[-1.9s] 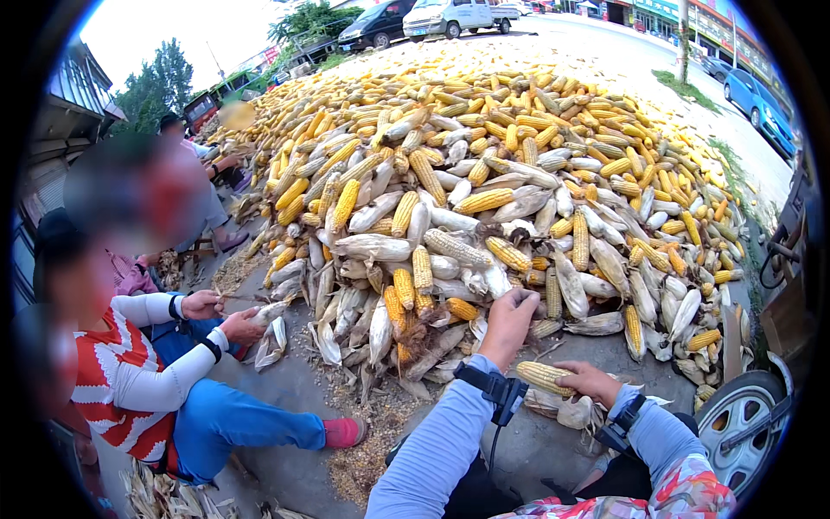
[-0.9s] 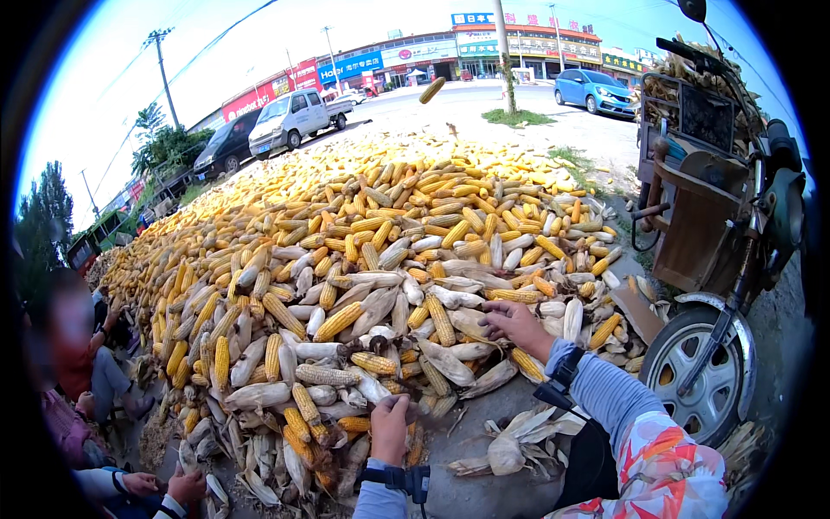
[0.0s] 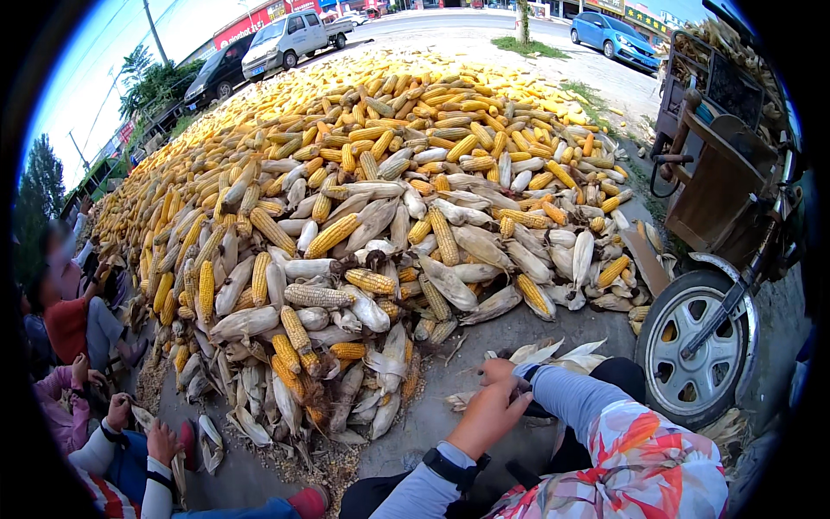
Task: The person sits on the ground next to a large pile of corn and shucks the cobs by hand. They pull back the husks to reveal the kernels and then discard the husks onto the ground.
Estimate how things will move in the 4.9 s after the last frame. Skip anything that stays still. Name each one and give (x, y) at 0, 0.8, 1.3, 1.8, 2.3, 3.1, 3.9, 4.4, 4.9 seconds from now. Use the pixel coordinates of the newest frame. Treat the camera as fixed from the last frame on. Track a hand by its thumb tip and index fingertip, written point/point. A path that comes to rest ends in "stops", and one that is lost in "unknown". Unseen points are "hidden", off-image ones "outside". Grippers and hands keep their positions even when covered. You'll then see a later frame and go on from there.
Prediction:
large ear of corn: (447, 284) (446, 279) (436, 302) (442, 346) (476, 359) (474, 363) (476, 376) (476, 377) (460, 352)
left hand: (526, 397)/(520, 387) (506, 403)/(496, 388) (494, 388)/(482, 378) (427, 330)/(408, 324) (457, 344)/(447, 329) (439, 335)/(448, 332) (444, 338)/(450, 336) (432, 340)/(440, 337) (404, 340)/(420, 336)
right hand: (481, 384)/(480, 375) (465, 314)/(478, 286) (443, 321)/(443, 326) (467, 398)/(471, 364) (471, 383)/(459, 355) (465, 383)/(459, 363) (470, 390)/(461, 368) (468, 395)/(457, 366) (468, 372)/(465, 345)

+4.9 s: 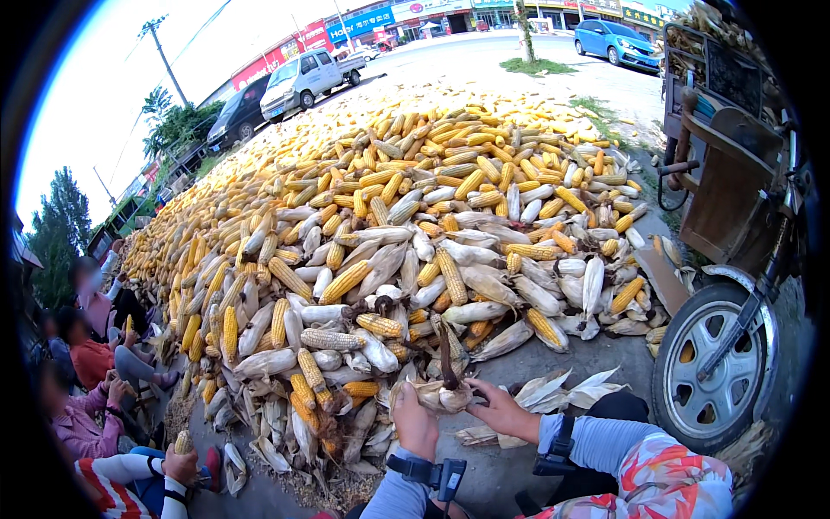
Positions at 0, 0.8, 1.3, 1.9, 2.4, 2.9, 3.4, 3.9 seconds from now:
large ear of corn: (447, 394) (481, 367) (520, 324) (470, 380) (463, 393) stops
left hand: (404, 381)/(420, 377) (430, 374)/(441, 379) (392, 384)/(400, 384) (458, 390)/(451, 376) (452, 392)/(452, 389) (455, 392)/(455, 391) (454, 395)/(450, 393) (449, 395)/(448, 388)
right hand: (466, 410)/(465, 385) (492, 356)/(486, 346) (540, 307)/(536, 301) (467, 395)/(476, 373) (459, 410)/(468, 389) stops

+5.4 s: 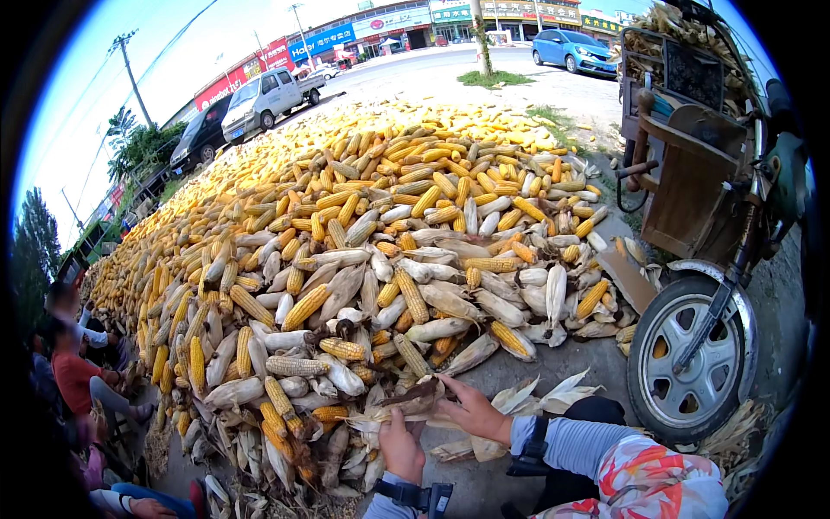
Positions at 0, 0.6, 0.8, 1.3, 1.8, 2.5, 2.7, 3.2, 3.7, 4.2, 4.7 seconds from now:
large ear of corn: (418, 404) (454, 371) (471, 348) (475, 362) (440, 413) (434, 413) (435, 411) (433, 411) (432, 412) (432, 395) (428, 399)
left hand: (394, 408)/(405, 400) (384, 406)/(395, 401) (356, 409)/(366, 406) (368, 413)/(357, 407) (433, 413)/(426, 403) (419, 415)/(418, 408) (417, 414)/(415, 408) (412, 413)/(412, 406) (403, 412)/(405, 402) (398, 410)/(401, 400) (406, 410)/(410, 399)
right hand: (437, 408)/(439, 375) (462, 357)/(461, 345) (494, 325)/(491, 323) (474, 353)/(483, 338) (431, 427)/(443, 405) (431, 432)/(439, 402) (429, 428)/(439, 401) (430, 430)/(437, 400) (429, 430)/(434, 399) (439, 400)/(438, 379) (429, 414)/(430, 382)

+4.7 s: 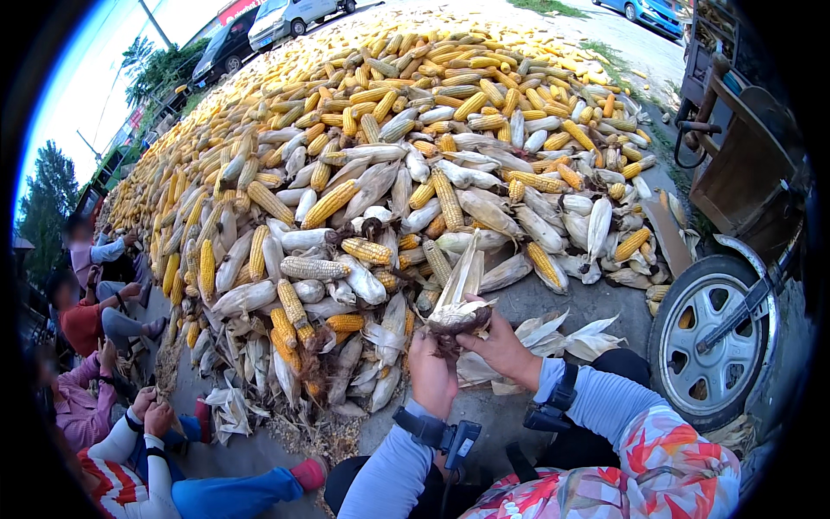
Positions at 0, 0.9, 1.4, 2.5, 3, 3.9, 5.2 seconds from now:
large ear of corn: (459, 318) (517, 269) (495, 305) (428, 322) (431, 324) (467, 310) (492, 291)
dry corn husk with brown silk: hidden hidden hidden hidden hidden (391, 345) (409, 309)
left hand: (433, 328)/(439, 316) (373, 323)/(382, 319) (449, 335)/(429, 311) (387, 319)/(401, 310) (394, 324)/(410, 316) (425, 326)/(439, 318) (434, 325)/(434, 302)
right hand: (459, 336)/(463, 299) (552, 238)/(544, 237) (490, 296)/(499, 271) (461, 350)/(458, 309) (455, 352)/(457, 305) (462, 323)/(458, 306) (495, 288)/(503, 270)

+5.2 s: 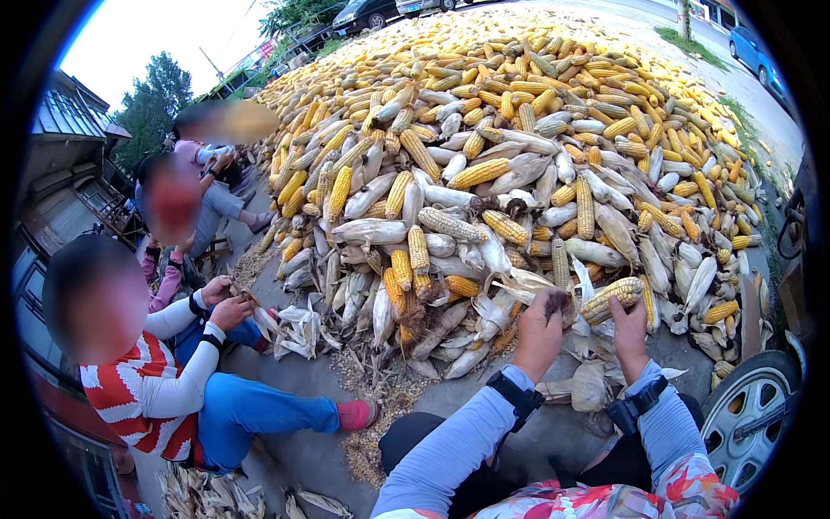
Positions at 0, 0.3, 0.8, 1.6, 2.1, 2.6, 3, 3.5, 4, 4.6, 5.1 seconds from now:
dry corn husk with brown silk: (534, 291) (549, 304) (519, 320) (546, 345) (529, 350) (549, 341) (545, 349) (542, 363) (549, 367) (555, 367) (555, 373)
left hand: (556, 312)/(564, 290) (589, 322)/(599, 294) (555, 320)/(556, 308) (587, 355)/(576, 325) (583, 346)/(571, 327) (592, 349)/(569, 312) (592, 346)/(581, 327) (592, 350)/(579, 334) (589, 355)/(579, 341) (590, 356)/(584, 345) (591, 364)/(581, 352)
right hand: (611, 299)/(621, 286) (611, 297)/(618, 285) (616, 296)/(620, 285) (638, 295)/(625, 283) (591, 315)/(604, 295) (597, 314)/(608, 294) (593, 318)/(603, 297) (598, 311)/(603, 297) (599, 311)/(599, 300) (605, 308)/(603, 299) (599, 312)/(596, 304)

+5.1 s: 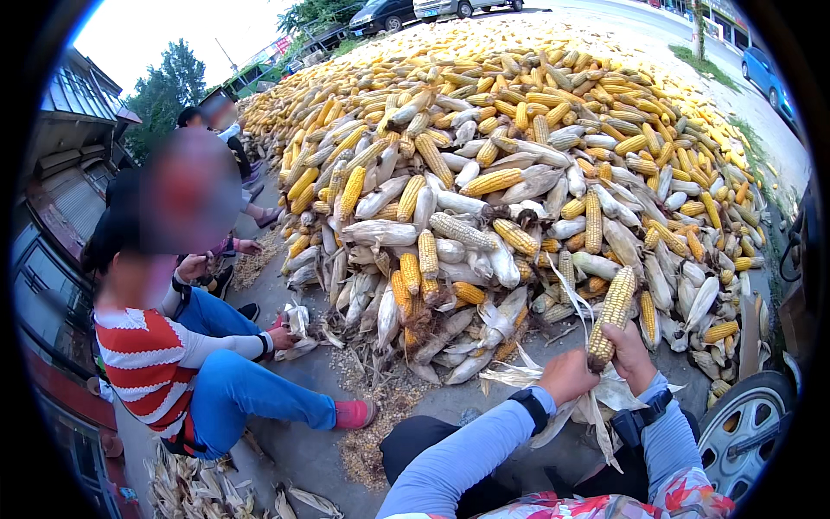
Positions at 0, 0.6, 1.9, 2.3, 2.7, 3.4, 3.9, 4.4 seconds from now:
large ear of corn: (611, 317) (610, 315) (628, 288) (600, 321) (545, 442) hidden hidden hidden
dry corn husk with brown silk: (558, 383) (543, 358) (505, 316) (514, 326) (509, 331) (524, 327) (550, 358) (585, 374)
left hand: (593, 376)/(584, 364) (577, 357)/(571, 341) (509, 303)/(494, 276) (532, 314)/(527, 304) (529, 323)/(520, 317) (540, 327)/(530, 318) (566, 343)/(555, 341) (596, 368)/(582, 345)
right hand: (605, 325)/(601, 317) (606, 317)/(597, 310) (627, 304)/(635, 281) (604, 328)/(608, 308) (542, 447)/(534, 434) (639, 285)/(634, 274) (538, 390)/(564, 340) (564, 377)/(573, 344)

